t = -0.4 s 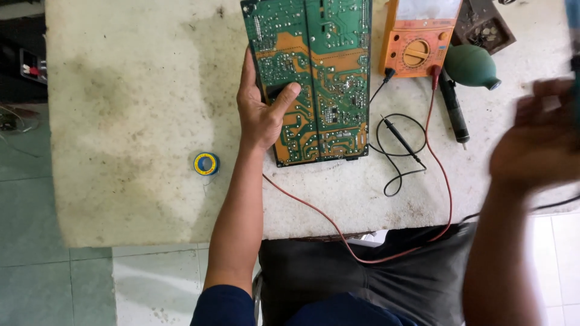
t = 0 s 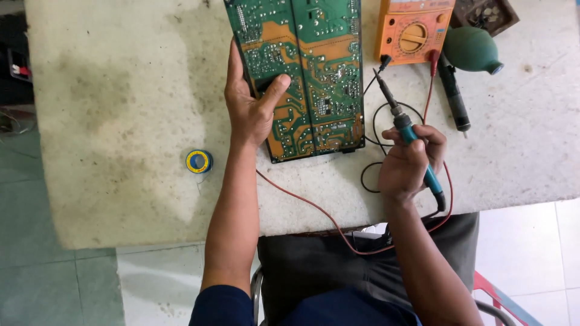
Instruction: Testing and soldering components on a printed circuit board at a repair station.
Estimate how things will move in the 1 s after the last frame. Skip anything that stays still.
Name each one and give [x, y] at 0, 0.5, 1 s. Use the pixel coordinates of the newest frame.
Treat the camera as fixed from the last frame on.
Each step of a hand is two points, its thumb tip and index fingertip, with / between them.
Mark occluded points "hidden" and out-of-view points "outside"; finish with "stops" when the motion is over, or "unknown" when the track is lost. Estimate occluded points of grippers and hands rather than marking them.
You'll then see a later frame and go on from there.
right hand: [417, 143]/[418, 131] [407, 142]/[407, 131] [404, 140]/[404, 129]

